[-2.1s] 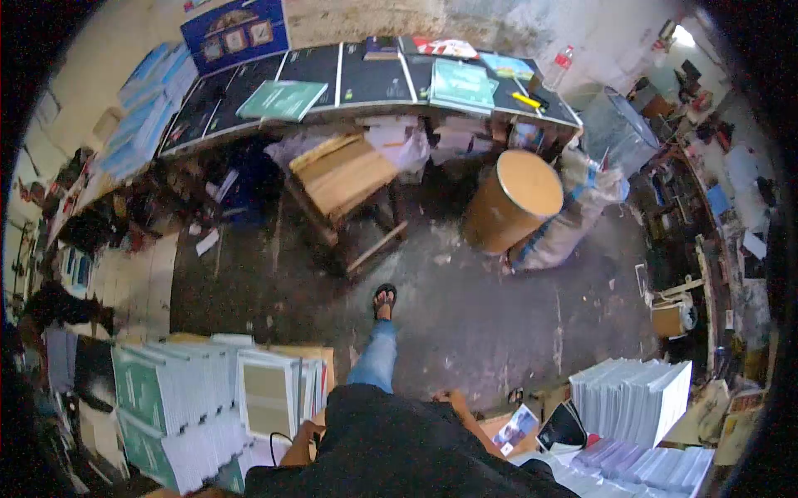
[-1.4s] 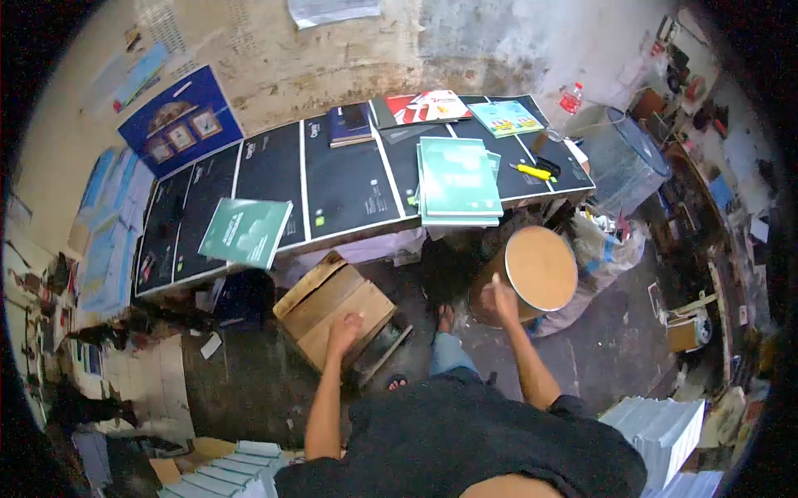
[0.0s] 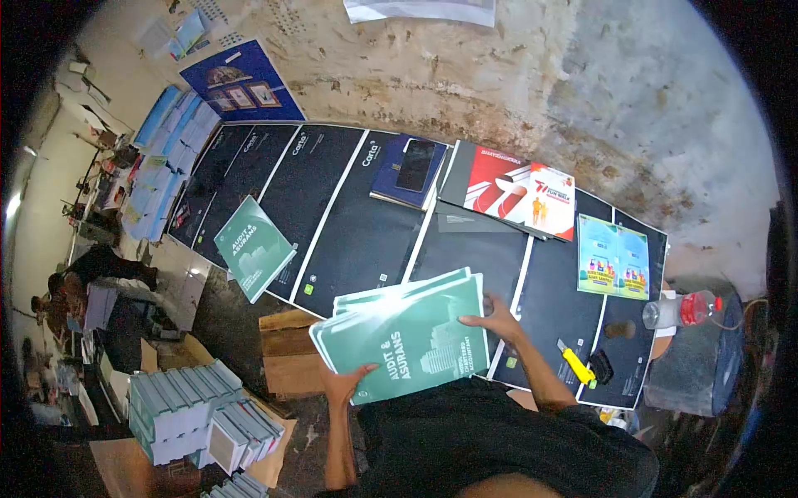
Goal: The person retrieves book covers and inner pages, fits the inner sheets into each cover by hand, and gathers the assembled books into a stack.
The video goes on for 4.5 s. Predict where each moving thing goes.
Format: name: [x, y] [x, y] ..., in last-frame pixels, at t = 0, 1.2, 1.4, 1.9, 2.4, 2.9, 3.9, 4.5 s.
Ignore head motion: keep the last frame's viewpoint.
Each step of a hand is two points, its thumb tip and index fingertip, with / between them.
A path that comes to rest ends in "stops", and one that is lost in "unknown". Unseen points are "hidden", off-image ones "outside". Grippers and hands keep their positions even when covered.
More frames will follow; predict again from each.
stack of green Audit & Asurans books: [405, 339] [421, 293] [422, 309] [423, 307] [405, 350] [318, 493] outside outside
left hand: [371, 362]/[348, 344] [370, 311]/[351, 292] [381, 331]/[350, 299] [389, 330]/[357, 303] [374, 361]/[344, 335] [302, 486]/[305, 477] outside outside
right hand: [462, 318]/[480, 295] [469, 310]/[477, 284] [473, 317]/[482, 291] [484, 314]/[497, 293] [466, 345]/[468, 307] [331, 480]/[330, 456] [215, 496]/[213, 483] outside

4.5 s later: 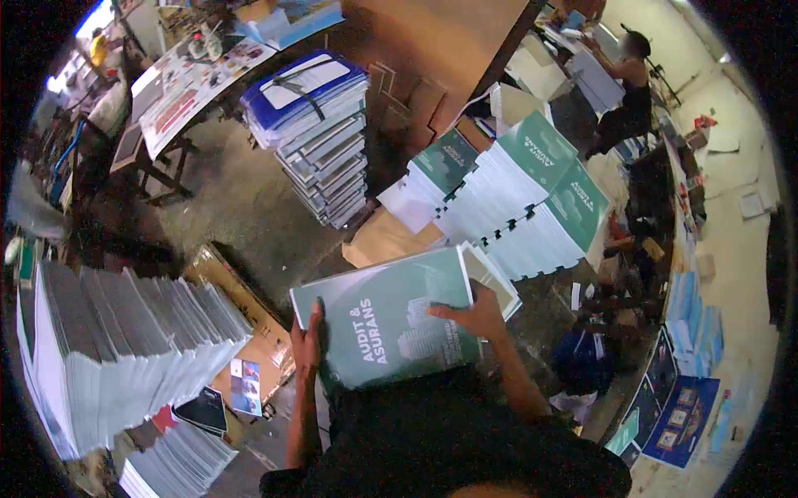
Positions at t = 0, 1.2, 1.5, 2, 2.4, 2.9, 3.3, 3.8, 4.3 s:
stack of green Audit & Asurans books: [387, 317] [450, 153] [452, 156] [453, 163] [453, 157] [453, 159] [450, 151] [450, 162] [450, 162]
left hand: [316, 310]/[315, 304] [425, 140]/[414, 145] [429, 148]/[416, 154] [434, 163]/[424, 168] [425, 163]/[411, 160] [427, 172]/[412, 172] [436, 146]/[415, 154] [393, 230]/[393, 227] [337, 304]/[337, 299]
right hand: [436, 311]/[449, 285] [468, 145]/[484, 144] [469, 145]/[482, 144] [469, 144]/[479, 143] [469, 142]/[477, 140] [467, 140]/[473, 136] [466, 140]/[471, 133] [415, 140]/[432, 129] [482, 336]/[485, 339]

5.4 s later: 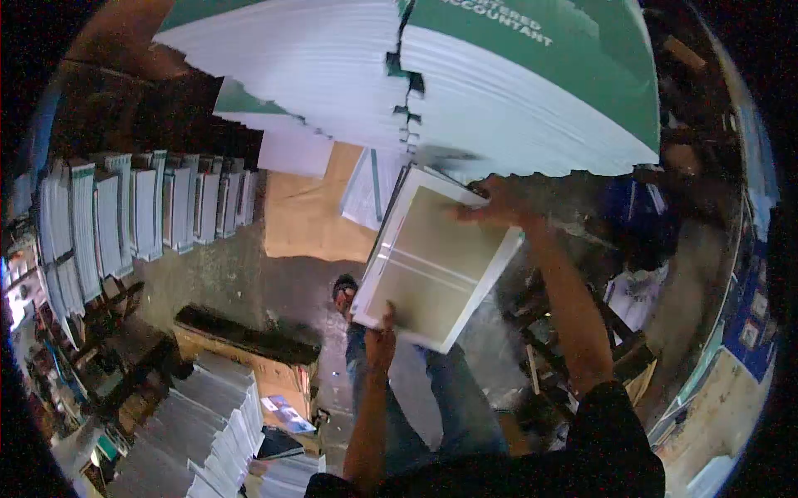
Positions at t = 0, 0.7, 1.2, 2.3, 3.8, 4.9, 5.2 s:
thick stack of green and white books and covers: [434, 261] [434, 262] [403, 316] [637, 465] [666, 440] [677, 456] [677, 456]
red and white folded cover with beige back: [430, 261] [432, 263] [403, 315] [643, 469] [678, 439] [694, 463] [682, 452]
left hand: [382, 313]/[379, 299] [386, 306]/[392, 294] [329, 319]/[342, 302] [639, 452]/[639, 444] [674, 424]/[666, 415] [702, 445]/[695, 442] unknown
right hand: [452, 218]/[464, 204] [505, 207]/[495, 205] [474, 322]/[472, 310] [661, 471]/[655, 458] [663, 452]/[662, 441] [689, 458]/[689, 463] [684, 431]/[689, 435]

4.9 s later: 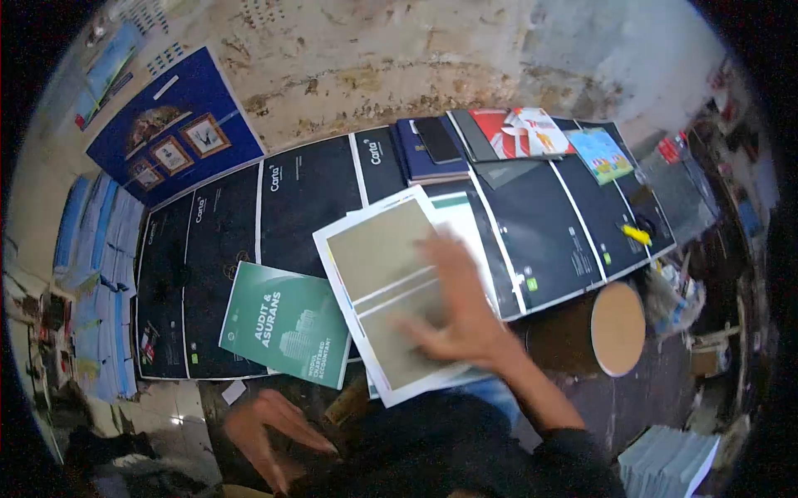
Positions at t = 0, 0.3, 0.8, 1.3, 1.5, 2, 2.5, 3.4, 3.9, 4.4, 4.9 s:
thick stack of green and white books and covers: [424, 286] [424, 286] [424, 286] [424, 286] [424, 286] [452, 303] [438, 248] [424, 291] [424, 291] [424, 291] [444, 303]
red and white folded cover with beige back: [397, 291] [407, 325] [552, 241] [517, 119] [473, 137] stops
dark gray cover with beige back: hidden hidden hidden hidden hidden hidden hidden [428, 309] [585, 155] [528, 149] [528, 149]
left hand: [326, 442]/[346, 416] outside/[252, 493] [373, 417]/[359, 418] [364, 362]/[337, 320] [348, 327]/[342, 295] [387, 287]/[381, 272] [368, 327]/[331, 281] [323, 318]/[313, 283] [431, 349]/[414, 299] [425, 353]/[413, 305] [494, 372]/[500, 324]
right hand: [400, 323]/[425, 239] [361, 404]/[361, 358] [612, 253]/[620, 193] [537, 133]/[541, 132] [514, 188]/[507, 196] [475, 244]/[481, 258] [502, 317]/[533, 225] [454, 394]/[431, 349] [619, 157]/[627, 140] [555, 175]/[559, 173] [528, 360]/[525, 357]

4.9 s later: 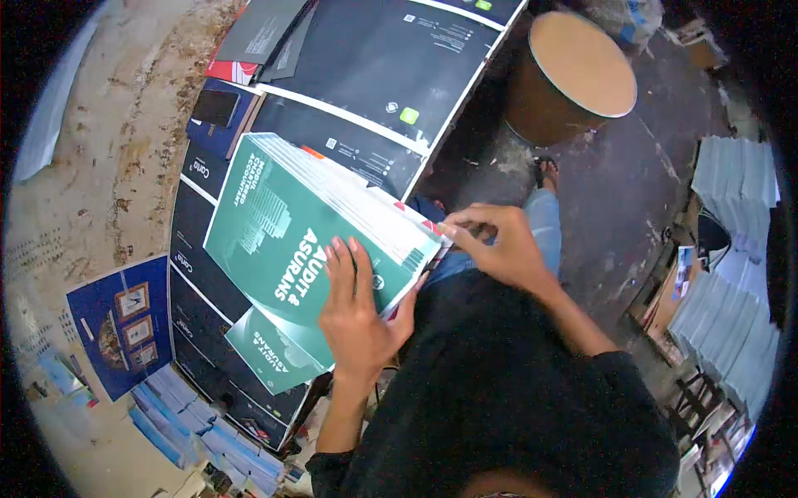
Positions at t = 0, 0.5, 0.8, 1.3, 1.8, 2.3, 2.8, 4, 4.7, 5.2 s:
thick stack of green and white books and covers: [330, 237] [319, 231] [311, 232] [322, 238] stops
green Audit & Asurans book: [305, 243] [294, 243] [295, 242] [292, 254] [325, 144] outside [404, 55] [416, 57] stops
left hand: [411, 283]/[356, 240] [391, 299]/[380, 261] [391, 299]/[382, 281] [312, 361]/[306, 357] [382, 292]/[338, 252] [422, 300]/[343, 252] [395, 293]/[349, 248] [411, 280]/[363, 236] [398, 286]/[367, 241] [204, 359]/[200, 314]
right hand: [447, 230]/[447, 224] [418, 246]/[413, 260] [393, 232]/[406, 253] [363, 318]/[327, 277] [383, 254]/[382, 208] [476, 80]/[479, 42] [480, 132]/[472, 110] [459, 37]/[467, 21] [422, 263]/[418, 251] [368, 324]/[334, 314]

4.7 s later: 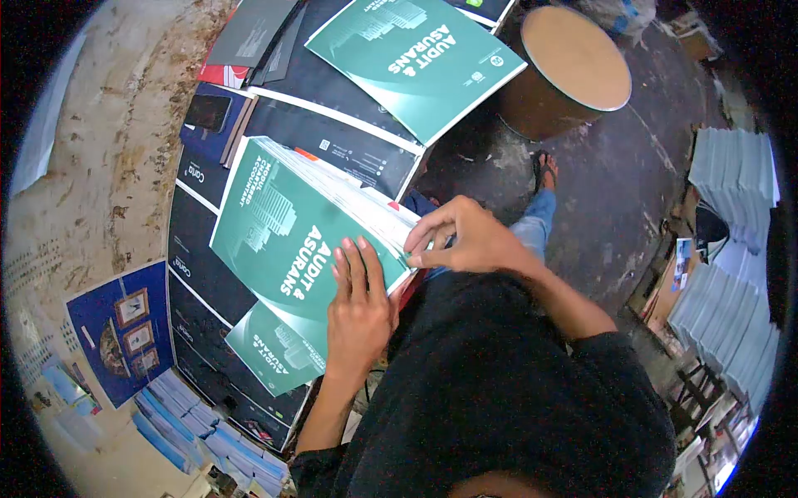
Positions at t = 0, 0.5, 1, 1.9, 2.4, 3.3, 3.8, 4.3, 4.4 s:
green Audit & Asurans book: [305, 237] [309, 246] [298, 195] [395, 41] [415, 59] stops
green Audit & Asurans book: hidden hidden [312, 244] [312, 244] [312, 244] [312, 244] [291, 242] [382, 111] [396, 90]
left hand: [393, 286]/[361, 242] [202, 364]/[197, 319] [400, 298]/[370, 256] [409, 273]/[358, 242] [408, 277]/[368, 239] [379, 305]/[373, 258] [362, 353]/[340, 340] [391, 283]/[349, 245] [390, 285]/[347, 247]
right hand: [416, 262]/[412, 251] [363, 325]/[329, 315] [364, 260]/[364, 193] [498, 67]/[466, 28] [423, 225]/[418, 220] [425, 267]/[414, 252] [361, 300]/[322, 268] [410, 190]/[417, 177] [435, 155]/[444, 144]

